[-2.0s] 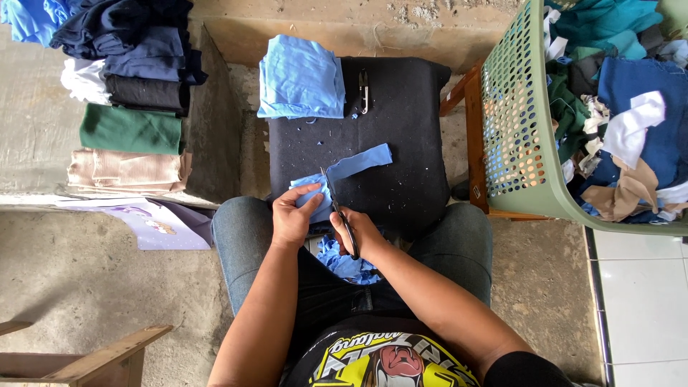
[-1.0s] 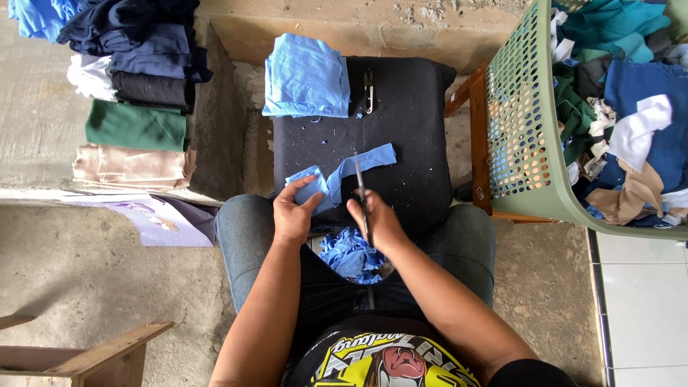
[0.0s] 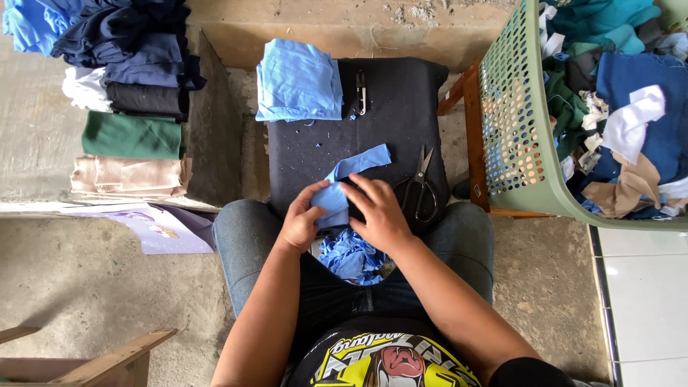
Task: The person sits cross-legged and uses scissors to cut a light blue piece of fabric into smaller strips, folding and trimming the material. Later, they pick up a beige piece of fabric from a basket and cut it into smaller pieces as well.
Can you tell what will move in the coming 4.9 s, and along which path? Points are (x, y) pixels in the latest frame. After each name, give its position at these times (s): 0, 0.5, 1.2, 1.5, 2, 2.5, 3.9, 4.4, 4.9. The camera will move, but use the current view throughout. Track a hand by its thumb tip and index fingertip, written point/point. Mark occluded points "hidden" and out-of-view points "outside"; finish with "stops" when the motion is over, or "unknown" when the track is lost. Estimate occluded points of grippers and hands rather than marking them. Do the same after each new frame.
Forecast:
small folded light blue fabric piece: (330, 205) (338, 196) (307, 150) (302, 130) stops
tapered light blue fabric strip: (353, 164) (353, 164) (353, 164) (353, 164) (354, 165) (361, 215) (380, 203) (358, 209) (352, 214)
left hand: (328, 211)/(327, 182) (340, 207)/(337, 198) (306, 157)/(298, 146) (286, 135)/(273, 125) (332, 183)/(329, 176) (360, 232)/(364, 221) (346, 265)/(348, 259) (351, 221)/(354, 210) (355, 226)/(350, 212)
right hand: (353, 217)/(340, 186) (350, 190)/(349, 186) (354, 227)/(351, 196) (357, 227)/(351, 197) (355, 228)/(350, 196) (358, 199)/(365, 195) (379, 198)/(382, 187) (350, 225)/(356, 209) (349, 229)/(354, 220)

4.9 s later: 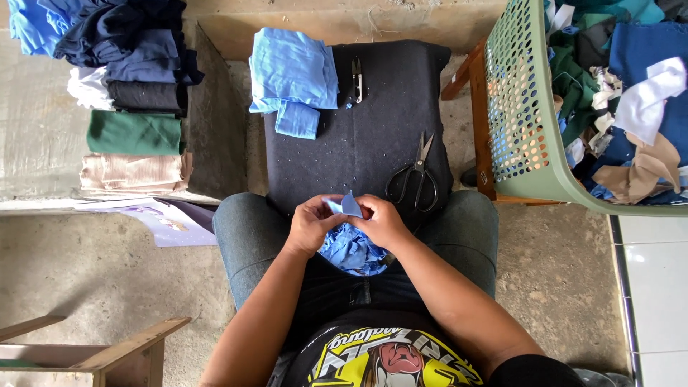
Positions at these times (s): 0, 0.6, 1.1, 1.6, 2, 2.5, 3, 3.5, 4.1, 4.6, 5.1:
tapered light blue fabric strip: (346, 205) (336, 207) (345, 200) (354, 186) (351, 152) stops
light blue fabric strip: hidden hidden hidden hidden hidden hidden hidden hidden (349, 221) (343, 180) (359, 190)
left hand: (349, 217)/(344, 203) (325, 195)/(329, 205) (327, 195)/(333, 197) (331, 177)/(340, 183) (335, 190)/(325, 179) (339, 201)/(331, 172) (340, 203)/(332, 170) (340, 206)/(330, 171) (323, 192)/(327, 171) (339, 185)/(335, 187) (361, 205)/(358, 205)
right hand: (344, 220)/(348, 211) (339, 227)/(348, 222) (355, 203)/(358, 183) (357, 188)/(358, 154) (377, 167)/(380, 160) (359, 266)/(362, 260) (360, 259)/(349, 238) (360, 255)/(360, 249) (349, 214)/(348, 211) (348, 162)/(354, 168) (358, 165)/(361, 163)

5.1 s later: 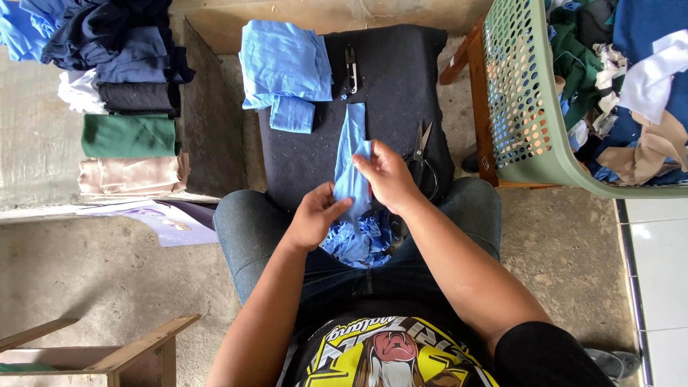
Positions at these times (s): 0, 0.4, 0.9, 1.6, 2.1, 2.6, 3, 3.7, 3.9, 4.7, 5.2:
tapered light blue fabric strip: (351, 132) (351, 132) (351, 132) (347, 152) (350, 155) (342, 163) (341, 176) (331, 184) (339, 190) (333, 185) (332, 184)
light blue fabric strip: (356, 185) (358, 169) (354, 155) (352, 154) (356, 158) (346, 165) (344, 177) (334, 184) (342, 190) (336, 184) (335, 183)
left hand: (358, 201)/(356, 200) (357, 202)/(354, 197) (340, 195)/(335, 189) (340, 201)/(334, 195) (338, 183)/(344, 177) (340, 183)/(344, 158) (323, 160)/(325, 169) (317, 166)/(317, 165) (337, 188)/(332, 184) (333, 204)/(327, 173) (325, 191)/(326, 180)
right hand: (354, 159)/(357, 158) (364, 117)/(364, 116) (358, 153)/(365, 142) (351, 168)/(360, 167) (361, 163)/(370, 153) (344, 183)/(353, 154) (357, 168)/(358, 153) (335, 191)/(336, 186) (339, 189)/(345, 187) (347, 196)/(341, 167) (345, 186)/(345, 179)

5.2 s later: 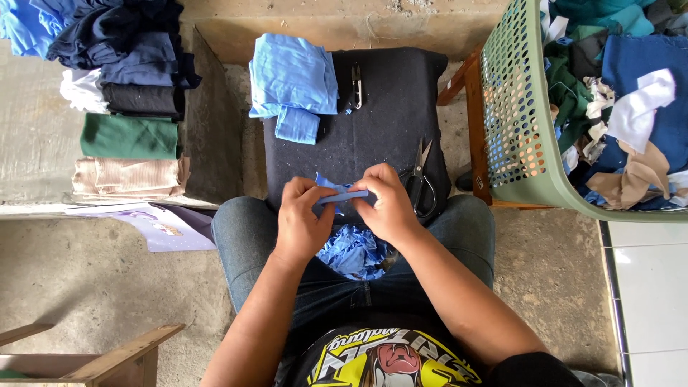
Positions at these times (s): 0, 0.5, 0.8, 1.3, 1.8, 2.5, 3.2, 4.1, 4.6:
tapered light blue fabric strip: (341, 195) (343, 203) (340, 203) (345, 215) (336, 213) (312, 137) (305, 125) stops
light blue fabric strip: (341, 195) (343, 203) (340, 203) (345, 215) (336, 213) (312, 137) (305, 125) stops
left hand: (330, 202)/(332, 191) (321, 195)/(321, 193) (334, 218)/(328, 209) (318, 213)/(332, 212) (326, 213)/(325, 196) (303, 140)/(301, 123) (322, 168)/(301, 137) (365, 248)/(359, 197) (354, 270)/(366, 206)
right hand: (350, 198)/(350, 190) (346, 212)/(349, 182) (344, 215)/(347, 194) (355, 208)/(349, 201) (339, 213)/(335, 197) (340, 244)/(334, 192) (343, 242)/(337, 188) (599, 120)/(594, 111) (556, 128)/(571, 140)

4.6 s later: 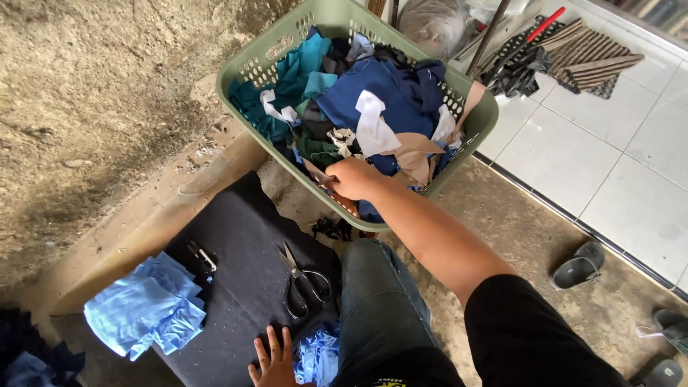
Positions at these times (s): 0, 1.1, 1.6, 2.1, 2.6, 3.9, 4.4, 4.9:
long beige fabric piece: (320, 175) (306, 221) (291, 274) (253, 292) (226, 327) (258, 348) (247, 329) (166, 360)
left hand: outside/(285, 329) (281, 323)/(286, 315) (248, 299)/(260, 307) (165, 346)/(178, 338) (178, 372)/(190, 370) (199, 369)/(214, 372) (249, 337)/(250, 340) (148, 368)/(158, 386)
right hand: (331, 183)/(342, 185) (289, 273)/(295, 273) (273, 370)/(255, 354) (324, 218)/(316, 216) (262, 296)/(257, 289) (276, 354)/(294, 348) (238, 377)/(259, 376) (264, 268)/(268, 254)

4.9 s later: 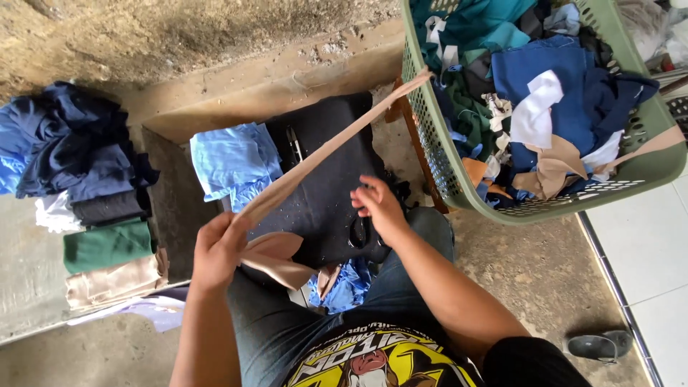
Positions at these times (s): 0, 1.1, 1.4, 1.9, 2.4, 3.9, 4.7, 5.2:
black-handled scissors: (361, 220) (361, 220) (361, 220) (372, 212) (365, 221) (344, 259) (339, 256) (339, 256)
long beige fabric piece: (261, 220) (280, 236) (276, 242) (284, 245) (290, 246) (282, 257) stops
left hand: (245, 218)/(248, 237) (323, 227)/(317, 210) (311, 234)/(305, 216) (312, 235)/(304, 224) (308, 230)/(302, 211) (316, 250)/(317, 219) (319, 254)/(320, 222) (317, 257)/(320, 227)
right hand: (358, 190)/(362, 179) (340, 205)/(345, 202) (346, 209)/(343, 196) (362, 235)/(371, 221) (370, 246)/(381, 214) (342, 272)/(333, 257) stops

